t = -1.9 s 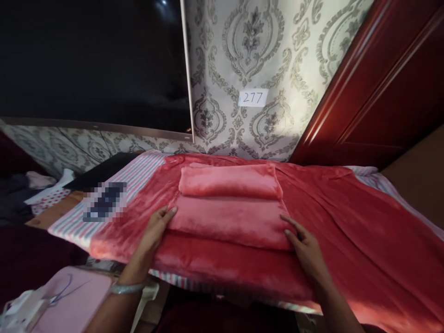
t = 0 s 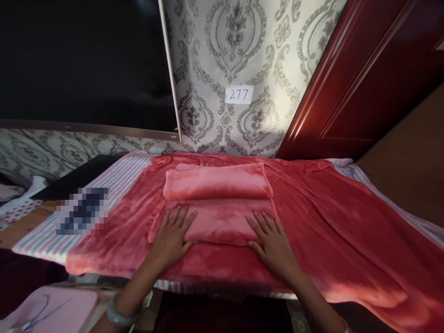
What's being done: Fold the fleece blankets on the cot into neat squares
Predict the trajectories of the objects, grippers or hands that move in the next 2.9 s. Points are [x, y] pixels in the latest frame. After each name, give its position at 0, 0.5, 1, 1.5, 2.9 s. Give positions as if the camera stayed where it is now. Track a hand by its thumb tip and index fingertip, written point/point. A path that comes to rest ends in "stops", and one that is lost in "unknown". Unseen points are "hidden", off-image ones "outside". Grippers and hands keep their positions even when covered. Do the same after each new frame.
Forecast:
left hand: [193, 238]/[195, 214] [170, 239]/[169, 216] [197, 189]/[197, 177] [210, 178]/[209, 177] [165, 230]/[171, 213]
right hand: [250, 239]/[246, 219] [266, 241]/[264, 221] [266, 239]/[263, 221] [266, 238]/[263, 220] [301, 230]/[297, 219]

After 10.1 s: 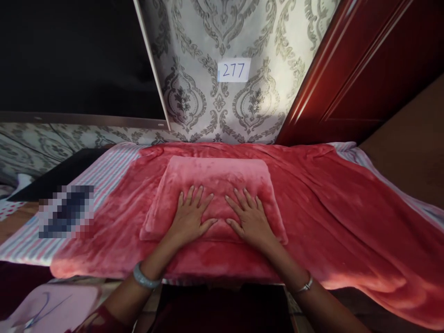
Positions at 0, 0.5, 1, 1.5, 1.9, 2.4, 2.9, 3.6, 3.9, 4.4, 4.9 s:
left hand: [214, 219]/[213, 195] [204, 216]/[201, 194] [163, 218]/[157, 203] [152, 230]/[152, 223] [149, 229]/[151, 226] [152, 210]/[153, 193] [215, 175]/[212, 164] [192, 168]/[188, 162] [187, 165]/[182, 162] [201, 180]/[196, 169] [220, 217]/[220, 195]
right hand: [228, 219]/[226, 197] [239, 221]/[238, 200] [265, 225]/[266, 207] [279, 232]/[281, 228] [280, 233]/[277, 229] [281, 212]/[278, 200] [225, 175]/[224, 165] [243, 172]/[243, 166] [246, 172]/[248, 166] [242, 183]/[242, 172] [227, 208]/[223, 192]

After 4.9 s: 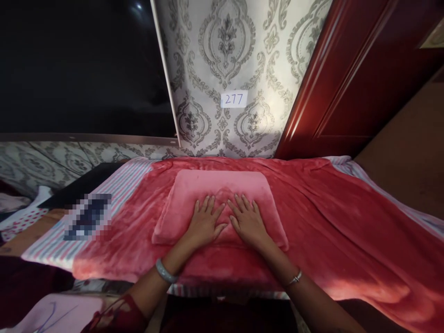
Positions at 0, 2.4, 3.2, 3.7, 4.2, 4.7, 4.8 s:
pink fleece blanket: [220, 207] [224, 218] stops
left hand: [225, 223]/[225, 203] [189, 167]/[189, 170] [212, 184]/[205, 178] [196, 178]/[195, 179] [221, 200]/[218, 182] unknown
right hand: [231, 216]/[227, 201] [258, 175]/[260, 170] [235, 182]/[236, 178] [249, 180]/[251, 177] [236, 197]/[234, 185] [233, 209]/[231, 196] [233, 209]/[231, 196]

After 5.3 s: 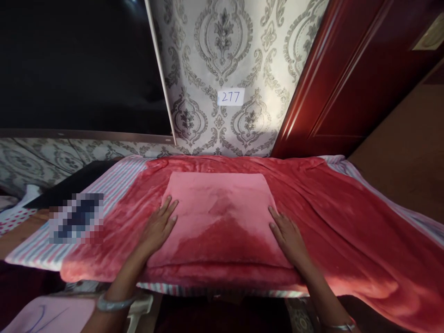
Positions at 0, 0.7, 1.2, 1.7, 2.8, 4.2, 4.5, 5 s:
left hand: [174, 214]/[177, 201] [215, 235]/[213, 215] [222, 242]/[220, 220] [205, 236]/[204, 217] [165, 221]/[160, 215] [215, 184]/[214, 178] [191, 178]/[188, 177] [181, 176]/[176, 180]
right hand: [271, 222]/[268, 208] [239, 235]/[234, 215] [233, 238]/[227, 220] [251, 237]/[247, 219] [279, 234]/[279, 219] [230, 183]/[230, 178] [250, 180]/[251, 177] [255, 178]/[259, 176]

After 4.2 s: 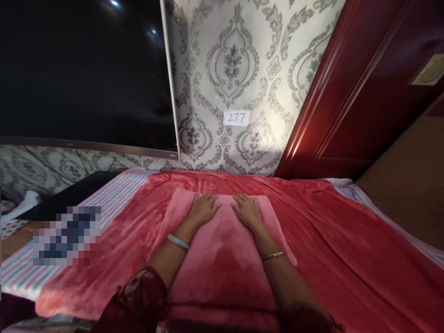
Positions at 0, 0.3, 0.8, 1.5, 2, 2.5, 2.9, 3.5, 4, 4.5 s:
pink fleece blanket: [223, 243] [221, 244] [222, 243] [223, 244] [222, 244] [224, 218] [226, 209] [222, 232] [224, 230] [221, 232]
left hand: [218, 204]/[217, 197] [193, 195]/[190, 194] [183, 192]/[178, 196] [182, 194]/[182, 194] [184, 193]/[181, 194] [176, 167]/[172, 166] [154, 217]/[161, 201] [208, 227]/[208, 206] [213, 217]/[208, 201] [204, 208]/[199, 197]
right hand: [234, 203]/[233, 197] [255, 201]/[255, 198] [260, 199]/[264, 197] [262, 200]/[264, 197] [260, 200]/[262, 199] [274, 178]/[274, 174] [301, 234]/[295, 222] [244, 231]/[242, 208] [228, 222]/[231, 206] [235, 218]/[237, 205]

